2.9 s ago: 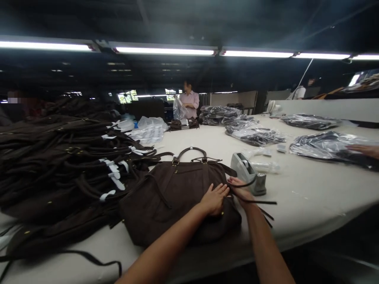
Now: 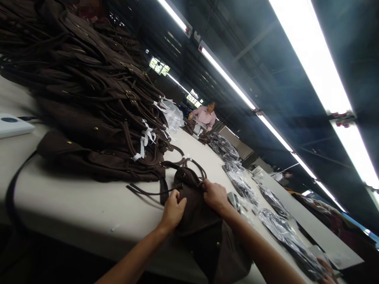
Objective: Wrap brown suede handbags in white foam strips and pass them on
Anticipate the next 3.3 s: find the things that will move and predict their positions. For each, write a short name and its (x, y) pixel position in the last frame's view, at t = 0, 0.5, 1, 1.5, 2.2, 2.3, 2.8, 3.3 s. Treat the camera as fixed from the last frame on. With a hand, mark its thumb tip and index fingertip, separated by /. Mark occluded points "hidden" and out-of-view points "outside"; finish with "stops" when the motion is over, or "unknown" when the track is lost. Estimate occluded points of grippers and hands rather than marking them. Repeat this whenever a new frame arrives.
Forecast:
brown suede handbag: (210, 233) (204, 236) (204, 237) (205, 233) (203, 234) (205, 233) (204, 212) (207, 211)
left hand: (185, 201)/(181, 201) (166, 212)/(165, 207) (166, 204)/(168, 191) (169, 191)/(179, 193) (176, 188)/(176, 190) (175, 183)/(175, 185) (177, 168)/(179, 171) (172, 215)/(170, 201)
right hand: (208, 192)/(204, 187) (180, 198)/(178, 194) (176, 198)/(174, 198) (171, 193)/(171, 190) (166, 249)/(173, 219) (168, 240)/(172, 213) (172, 222)/(177, 202) (179, 224)/(183, 204)

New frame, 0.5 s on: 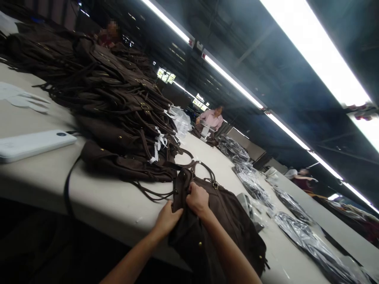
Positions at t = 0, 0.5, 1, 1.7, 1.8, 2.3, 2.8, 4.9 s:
brown suede handbag: (216, 230) (217, 231) (217, 228) (216, 228) (218, 228) (215, 209) (218, 208) (186, 208)
left hand: (181, 208)/(180, 204) (180, 200)/(182, 189) (182, 189)/(191, 191) (189, 187)/(189, 189) (188, 183)/(187, 185) (189, 168)/(191, 172) (186, 210)/(184, 198) unknown
right hand: (193, 196)/(190, 192) (189, 196)/(187, 196) (184, 191)/(184, 189) (183, 238)/(187, 213) (184, 230)/(186, 208) (187, 217)/(190, 199) (193, 218)/(195, 200) (240, 220)/(238, 213)

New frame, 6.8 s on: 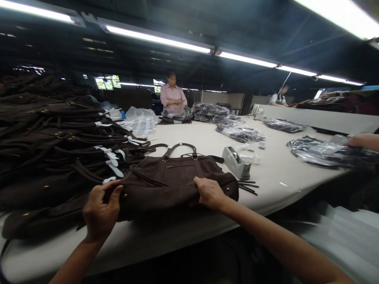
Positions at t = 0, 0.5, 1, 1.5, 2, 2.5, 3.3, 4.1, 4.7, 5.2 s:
brown suede handbag: (175, 184) (175, 185) (176, 192) (176, 192) (175, 192) (173, 188) (178, 192) (188, 182) (190, 190) (186, 189)
left hand: (120, 189)/(116, 184) (130, 198)/(126, 197) unknown
right hand: (189, 205)/(195, 187) (193, 206)/(197, 190) (193, 205)/(194, 203) (195, 217)/(196, 203) (215, 202)/(216, 204) (223, 200)/(225, 201) (216, 226)/(214, 205) (238, 196)/(224, 187) (233, 210)/(223, 192) (214, 213)/(202, 199)

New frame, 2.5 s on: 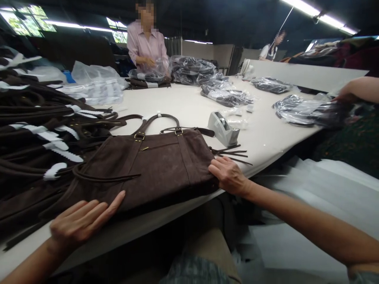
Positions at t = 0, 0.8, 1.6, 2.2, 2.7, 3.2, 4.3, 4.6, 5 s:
brown suede handbag: (145, 170) (154, 172) (165, 159) (169, 168) (164, 168) (159, 168) (155, 170) (156, 173) (152, 175)
left hand: (104, 207)/(126, 198) (122, 228)/(131, 198) (93, 200)/(125, 182) (110, 227)/(120, 196) (95, 210)/(117, 190) (137, 162)/(138, 162) (171, 177)/(174, 164) unknown
right hand: (209, 172)/(210, 173) (202, 198)/(199, 179) (224, 165)/(210, 158) (219, 180)/(209, 165) (199, 186)/(185, 175) (202, 184)/(187, 180) (206, 156)/(210, 144) (200, 137)/(206, 141) (203, 128)/(203, 132)

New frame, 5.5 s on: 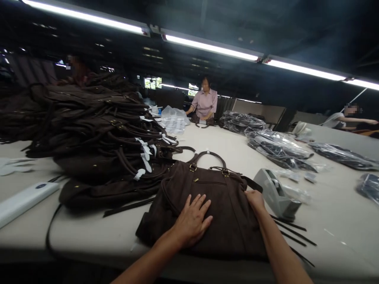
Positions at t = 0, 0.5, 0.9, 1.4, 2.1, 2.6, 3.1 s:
brown suede handbag: (204, 211) (207, 211) (205, 210) (211, 214) (209, 219) (207, 194) (209, 195)
left hand: (210, 217)/(211, 202) (177, 183)/(168, 177) (175, 182)/(174, 186) (167, 184)/(169, 191) (144, 206)/(146, 217) unknown
right hand: (246, 188)/(245, 189) (237, 188)/(239, 183) (221, 177)/(216, 172) (168, 171)/(171, 171) (170, 168)/(173, 169) (169, 170)/(170, 167) (173, 171)/(169, 170)

